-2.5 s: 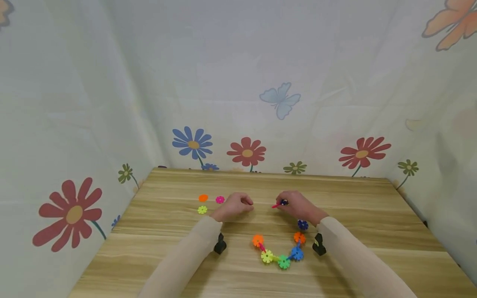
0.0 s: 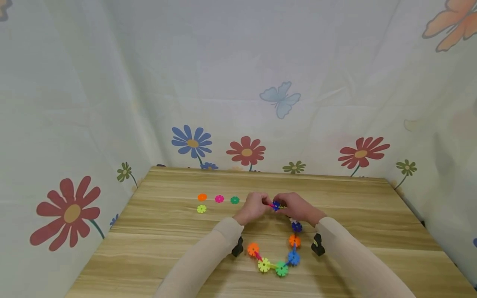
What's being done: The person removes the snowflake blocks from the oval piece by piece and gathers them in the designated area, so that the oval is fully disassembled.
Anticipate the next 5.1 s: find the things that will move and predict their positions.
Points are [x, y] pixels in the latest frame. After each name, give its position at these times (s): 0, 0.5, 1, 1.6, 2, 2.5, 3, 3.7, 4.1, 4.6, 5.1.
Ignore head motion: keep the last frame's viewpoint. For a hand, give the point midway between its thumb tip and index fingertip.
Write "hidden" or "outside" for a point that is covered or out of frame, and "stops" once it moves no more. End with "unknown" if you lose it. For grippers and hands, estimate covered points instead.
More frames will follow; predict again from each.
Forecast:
pink snowflake block: [270, 204] [268, 204] [253, 197] [229, 195] [221, 200] [218, 211] stops
left hand: [267, 206] [265, 204] [250, 198] [226, 193] [218, 199] [214, 211] [212, 209] [230, 204] [252, 202] [263, 205] [267, 207]

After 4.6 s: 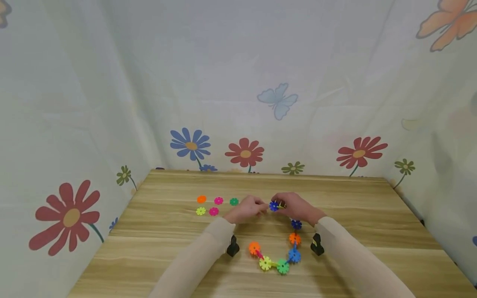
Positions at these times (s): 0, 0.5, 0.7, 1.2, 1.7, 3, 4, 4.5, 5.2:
dark blue snowflake block: [274, 206] [272, 207] [271, 206] [268, 206] [267, 207] [254, 201] [233, 200] [228, 212] [224, 211]
left hand: [263, 206] [266, 208] [266, 208] [263, 206] [264, 206] [250, 198] [229, 200] [224, 210] [221, 211]

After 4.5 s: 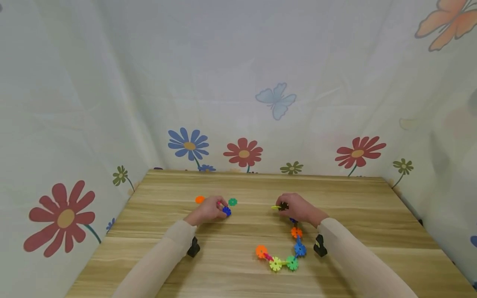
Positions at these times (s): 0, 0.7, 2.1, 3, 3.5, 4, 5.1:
yellow snowflake block: [276, 207] [275, 207] [271, 208] [269, 209] [269, 209] [270, 211] [259, 204]
left hand: [223, 210] [220, 211] [257, 207] [262, 209] [261, 209] [265, 210] [254, 205]

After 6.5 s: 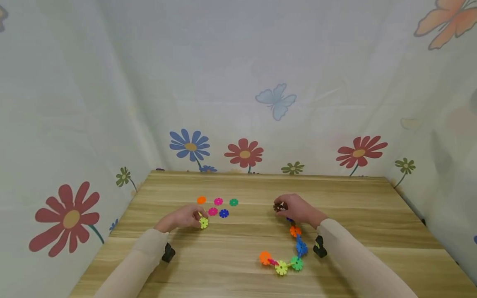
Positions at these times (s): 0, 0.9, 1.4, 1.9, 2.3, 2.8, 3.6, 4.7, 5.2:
brown snowflake block: [279, 207] [278, 207] [276, 208] [276, 209] [275, 208] [273, 208] [268, 209] [248, 194] [239, 198]
white snowflake block: [282, 205] [281, 206] [279, 207] [279, 207] [279, 207] [278, 210] [273, 212] [279, 211] [279, 210]
left hand: [201, 221] [204, 217] [239, 215] [257, 210] [264, 211] [265, 211] [265, 209] [245, 191] [237, 197]

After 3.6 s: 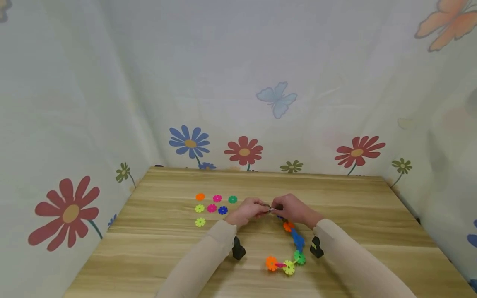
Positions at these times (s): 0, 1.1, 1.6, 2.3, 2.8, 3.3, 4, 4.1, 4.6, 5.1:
brown snowflake block: [267, 207] [247, 192] [239, 195] [247, 203] [247, 201] stops
left hand: [264, 206] [244, 189] [236, 195] [244, 204] [244, 201] [245, 199] [246, 199] [249, 203] [263, 210] [263, 208]

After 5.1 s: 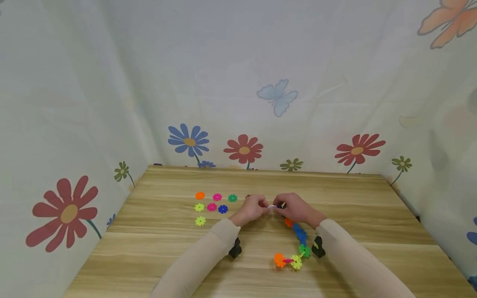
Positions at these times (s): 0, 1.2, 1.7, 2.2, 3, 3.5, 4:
white snowflake block: [271, 207] [269, 207] [269, 207] [266, 208] [239, 196] [236, 206] [237, 213]
left hand: [264, 207] [266, 207] [265, 207] [262, 207] [236, 194] [233, 206] [234, 212]

